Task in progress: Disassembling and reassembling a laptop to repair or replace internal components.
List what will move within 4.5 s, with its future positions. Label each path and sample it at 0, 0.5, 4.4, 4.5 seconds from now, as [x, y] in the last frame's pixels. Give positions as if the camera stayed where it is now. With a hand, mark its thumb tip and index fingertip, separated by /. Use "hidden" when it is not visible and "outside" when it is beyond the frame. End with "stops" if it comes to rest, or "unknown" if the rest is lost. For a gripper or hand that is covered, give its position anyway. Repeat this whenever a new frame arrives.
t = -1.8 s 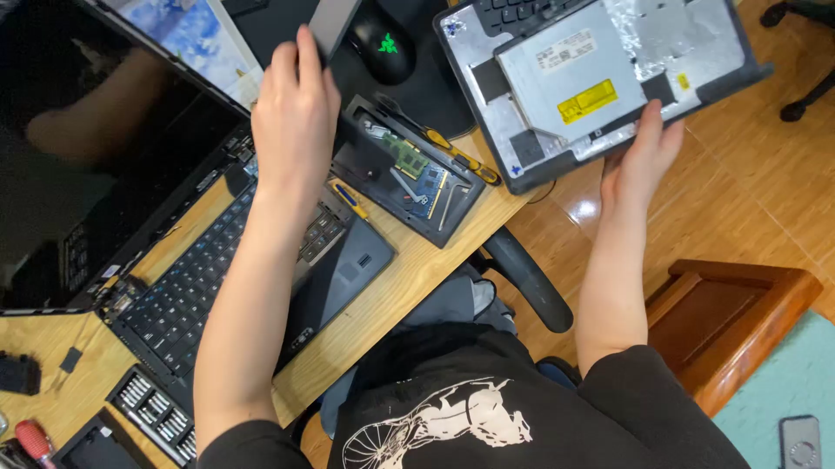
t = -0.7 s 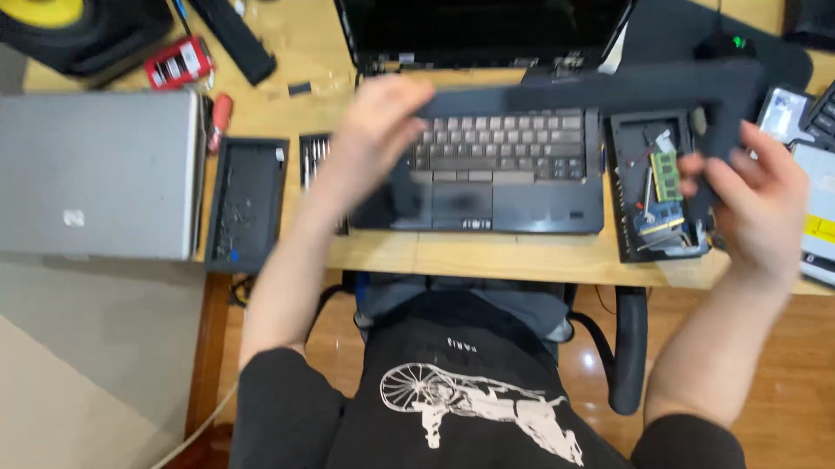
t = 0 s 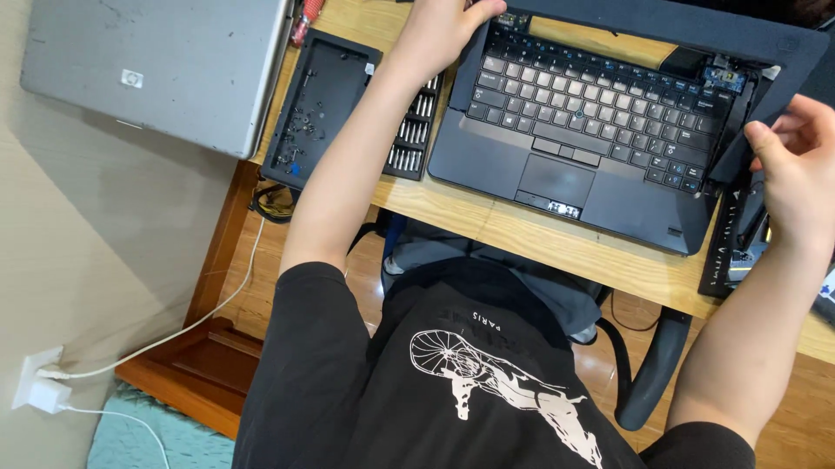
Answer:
right hand: [750, 128]/[783, 100] [736, 143]/[769, 122] [707, 188]/[727, 135] [708, 186]/[730, 134]

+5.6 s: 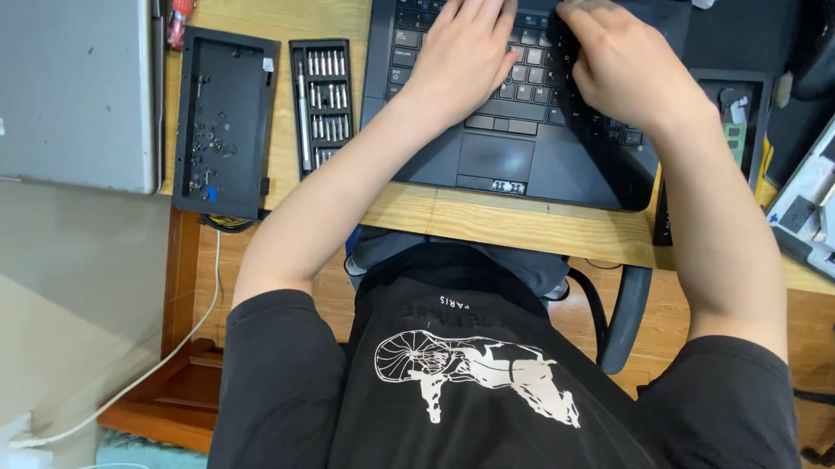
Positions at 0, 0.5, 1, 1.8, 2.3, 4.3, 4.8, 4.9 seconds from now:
black keyboard bezel frame: [538, 5] hidden hidden outside outside outside outside outside
left hand: [516, 55]/outside [443, 35]/[436, 4] [382, 26]/[378, 7] [381, 90]/outside [414, 114]/[421, 44] [616, 191]/[651, 152] stops
right hand: [591, 47]/[569, 3] [651, 65]/[649, 34] [680, 66]/[689, 33] [654, 133]/[687, 18] [661, 137]/[687, 39] [645, 121]/[663, 70] [641, 80]/[666, 69] [637, 77]/[664, 65]

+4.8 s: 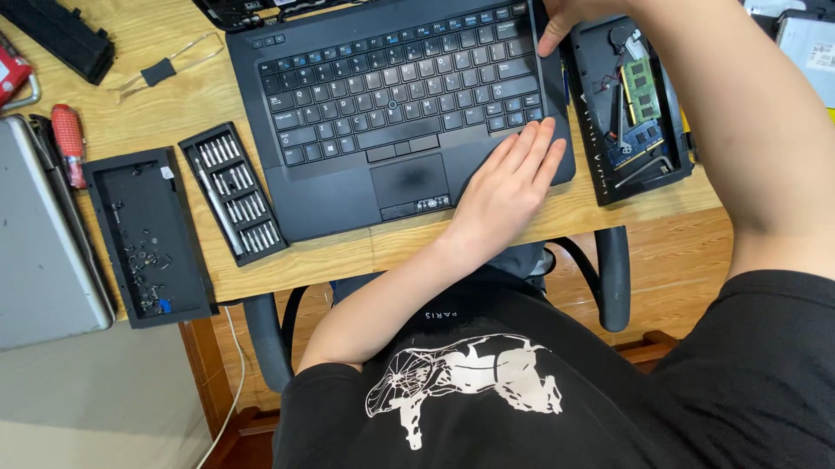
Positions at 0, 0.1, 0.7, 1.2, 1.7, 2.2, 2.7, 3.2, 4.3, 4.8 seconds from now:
left hand: [531, 181]/[554, 137] [532, 180]/[555, 136] [533, 179]/[555, 137] [556, 189]/[550, 126] [564, 191]/[558, 128] [570, 188]/[550, 118] [564, 196]/[548, 119] [369, 176]/[336, 132] [294, 150]/[267, 120] [457, 214]/[440, 160]
right hand: [541, 44]/[562, 24] [536, 43]/[558, 20] [536, 59]/[551, 29] [540, 75]/[546, 29] [537, 29]/[546, 13] [564, 96]/[559, 57] [559, 105]/[554, 83] [559, 110]/[554, 79] [557, 61]/[564, 30] unknown

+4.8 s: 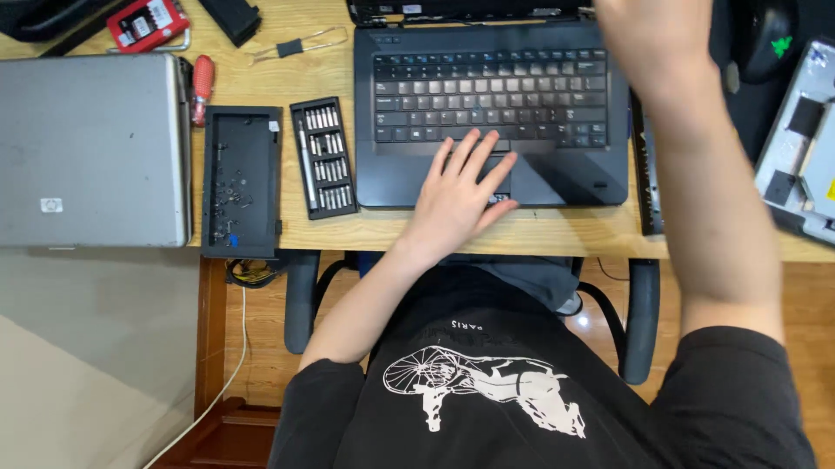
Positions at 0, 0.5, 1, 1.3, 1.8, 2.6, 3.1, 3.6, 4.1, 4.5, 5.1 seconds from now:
black Dell laptop: [491, 89] [480, 87] [495, 96] [487, 109] [500, 114] [494, 110] [486, 115] [501, 107] [574, 109] [364, 81] [441, 140]
left hand: [515, 209]/[513, 155] [510, 209]/[507, 150] [513, 221]/[510, 174] [504, 248]/[515, 221] [469, 208]/[488, 179] [466, 215]/[481, 192] [490, 208]/[500, 176] [489, 205]/[508, 155] [502, 205]/[494, 135] [442, 193]/[407, 166] [416, 240]/[413, 210]

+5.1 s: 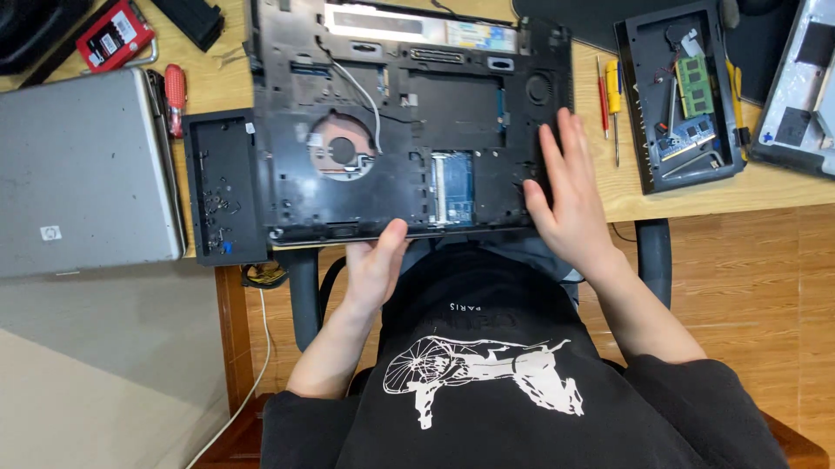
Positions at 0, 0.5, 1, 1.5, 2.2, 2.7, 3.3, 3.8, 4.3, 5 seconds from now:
black Dell laptop: [411, 120] [434, 139] [451, 145] [442, 142] [438, 130] [451, 118] stops
silver optical drive with yellow label: [827, 104] [827, 104] [827, 104] [827, 104] [827, 104] [827, 104] outside outside outside [727, 106]
left hand: [396, 227]/[390, 197] [409, 237]/[416, 211] [411, 239]/[425, 216] [414, 236]/[449, 236] [471, 246]/[470, 215] [481, 227]/[469, 179] [483, 214]/[477, 173] [480, 216]/[476, 174] [483, 218]/[474, 173] [412, 228]/[405, 196]
right hand: [530, 185]/[546, 128] [548, 184]/[549, 147] [616, 175]/[594, 160] [582, 159]/[564, 152] [579, 149]/[586, 121] [601, 133]/[600, 115] [795, 125]/outside [769, 133]/outside [784, 137]/outside unknown

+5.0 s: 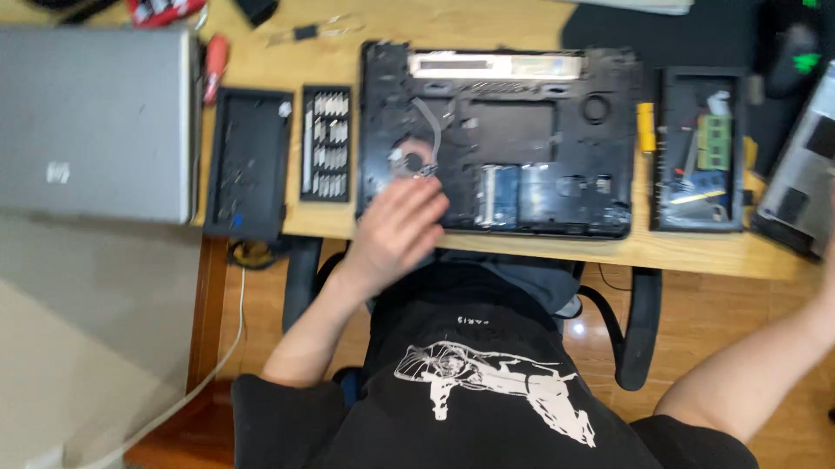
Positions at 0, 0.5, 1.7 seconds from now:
silver optical drive with yellow label: [747, 179] [642, 168] [379, 264]
left hand: [442, 234]/[444, 202] [365, 190]/[358, 162] [335, 258]/[334, 250]

